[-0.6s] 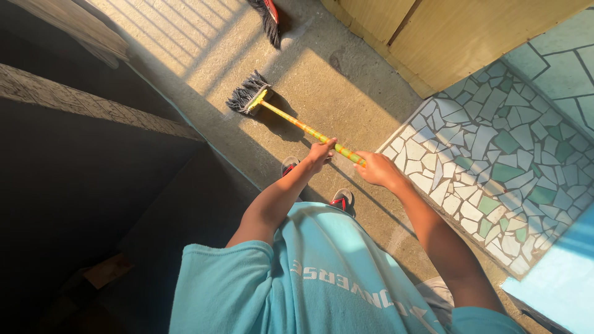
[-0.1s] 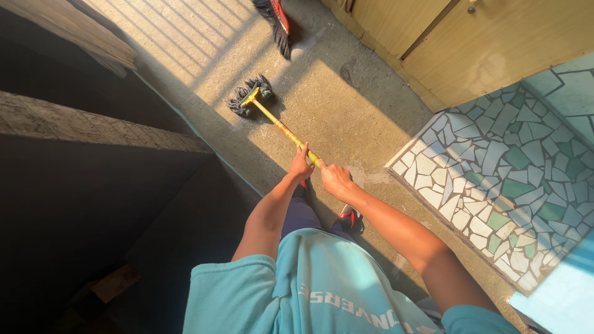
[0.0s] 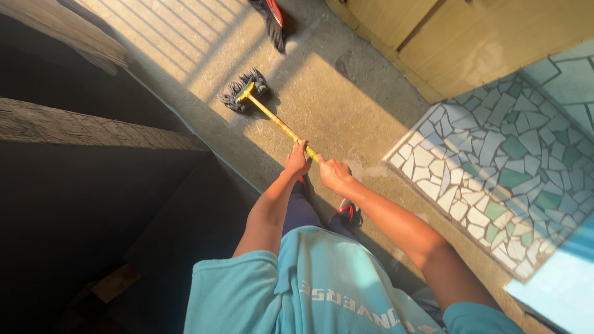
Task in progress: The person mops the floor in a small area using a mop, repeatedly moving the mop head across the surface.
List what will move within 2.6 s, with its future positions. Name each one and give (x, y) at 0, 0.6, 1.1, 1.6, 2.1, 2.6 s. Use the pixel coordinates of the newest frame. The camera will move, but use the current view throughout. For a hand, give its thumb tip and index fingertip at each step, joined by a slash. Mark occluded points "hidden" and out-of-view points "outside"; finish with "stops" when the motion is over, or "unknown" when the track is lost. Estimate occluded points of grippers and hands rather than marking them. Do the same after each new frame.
yellow-handled mop with gray strings: (276, 120) (324, 141) (289, 121) (364, 158) (359, 154) (317, 120)
left hand: (312, 158)/(307, 139) (361, 176)/(360, 166) (320, 157)/(316, 140) (395, 196)/(393, 180) (380, 185)/(380, 174) (348, 156)/(344, 144)
right hand: (327, 172)/(322, 156) (384, 198)/(374, 181) (330, 175)/(326, 158) (423, 221)/(418, 204) (413, 212)/(408, 197) (358, 171)/(354, 159)

